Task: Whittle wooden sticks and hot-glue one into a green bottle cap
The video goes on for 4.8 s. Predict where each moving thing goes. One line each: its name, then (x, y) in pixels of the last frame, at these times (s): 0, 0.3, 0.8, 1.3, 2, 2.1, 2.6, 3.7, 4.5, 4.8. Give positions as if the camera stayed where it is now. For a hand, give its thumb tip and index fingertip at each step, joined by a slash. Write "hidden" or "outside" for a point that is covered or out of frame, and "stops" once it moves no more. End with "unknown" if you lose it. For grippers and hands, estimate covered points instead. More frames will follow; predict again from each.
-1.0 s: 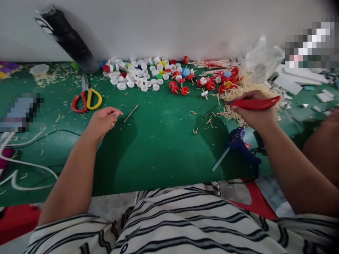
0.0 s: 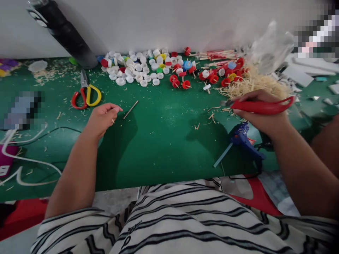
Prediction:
red utility knife: (258, 107) (244, 112) (226, 135) (270, 117) (281, 114) (289, 113) (292, 113) (330, 120) (220, 128) (232, 119)
right hand: (232, 112)/(239, 104) (226, 117)/(230, 109) (209, 137)/(209, 131) (241, 120)/(245, 112) (256, 118)/(257, 111) (258, 120)/(261, 112) (260, 119)/(266, 112) (277, 126)/(293, 115) (201, 132)/(201, 126) (206, 125)/(210, 120)

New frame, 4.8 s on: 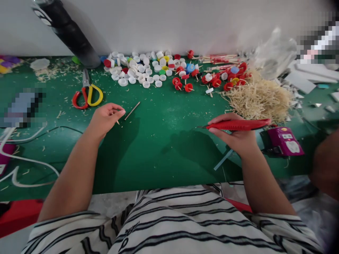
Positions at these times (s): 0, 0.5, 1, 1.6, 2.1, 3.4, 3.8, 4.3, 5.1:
red utility knife: (236, 125) (235, 119) (239, 120) (236, 123) (235, 125) (201, 144) (195, 145) (196, 141) (196, 141)
blue hot glue gun: (245, 145) (245, 145) (245, 145) (245, 145) (245, 145) (245, 145) (245, 145) (245, 145) (259, 138)
green bottle cap: (162, 72) (162, 72) (162, 72) (162, 72) (162, 72) (162, 72) (162, 72) (164, 71) (166, 89)
short whittled wooden stick: (118, 122) (118, 123) (118, 122) (126, 123) (133, 123) stops
left hand: (125, 113)/(124, 111) (125, 114)/(125, 112) (124, 114)/(124, 112) (162, 128)/(160, 124) (191, 133)/(188, 134) (136, 81)/(137, 76) (164, 77)/(159, 73) (163, 74)/(160, 70) (170, 87)/(160, 90)
right hand: (208, 129)/(213, 125) (211, 121)/(216, 113) (235, 115)/(232, 111) (237, 113)/(234, 115) (235, 118)/(230, 117) (192, 135)/(193, 125) (186, 135)/(197, 134) (241, 136)/(244, 137) (247, 147)/(254, 138)

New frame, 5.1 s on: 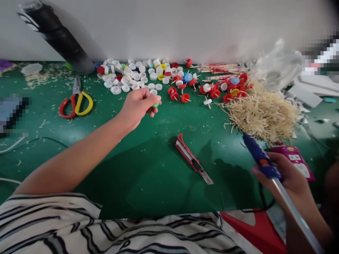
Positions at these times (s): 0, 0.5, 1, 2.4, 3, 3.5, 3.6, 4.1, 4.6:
blue hot glue gun: (262, 159) (205, 138) (203, 150) (208, 140) (204, 153) (201, 152) (199, 151) (197, 150) (195, 154)
green bottle cap: (157, 104) (111, 123) (127, 140) hidden (119, 150) (142, 151) (143, 151) (139, 148) (139, 149)
left hand: (162, 99)/(151, 103) (140, 123)/(132, 112) (146, 140)/(148, 130) (185, 182)/(180, 193) (157, 152)/(142, 135) (162, 156)/(159, 142) (161, 157)/(160, 142) (158, 148)/(161, 136) (158, 151)/(158, 137)
right hand: (249, 169)/(256, 159) (209, 149)/(195, 145) (205, 161)/(190, 155) (209, 151)/(196, 144) (209, 163)/(194, 160) (206, 162)/(191, 158) (205, 161)/(190, 158) (201, 160)/(189, 154) (201, 165)/(189, 163)

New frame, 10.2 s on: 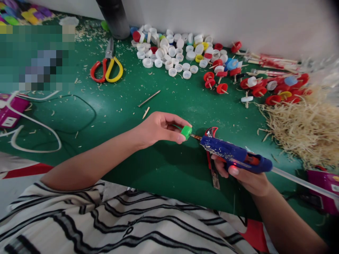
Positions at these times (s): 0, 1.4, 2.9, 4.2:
left hand: (187, 143)/(190, 128) (187, 145)/(188, 128) (186, 145)/(196, 124) (186, 147)/(187, 128)
right hand: (228, 168)/(211, 158) (227, 167)/(212, 157) (226, 169)/(212, 158) (228, 164)/(218, 169)

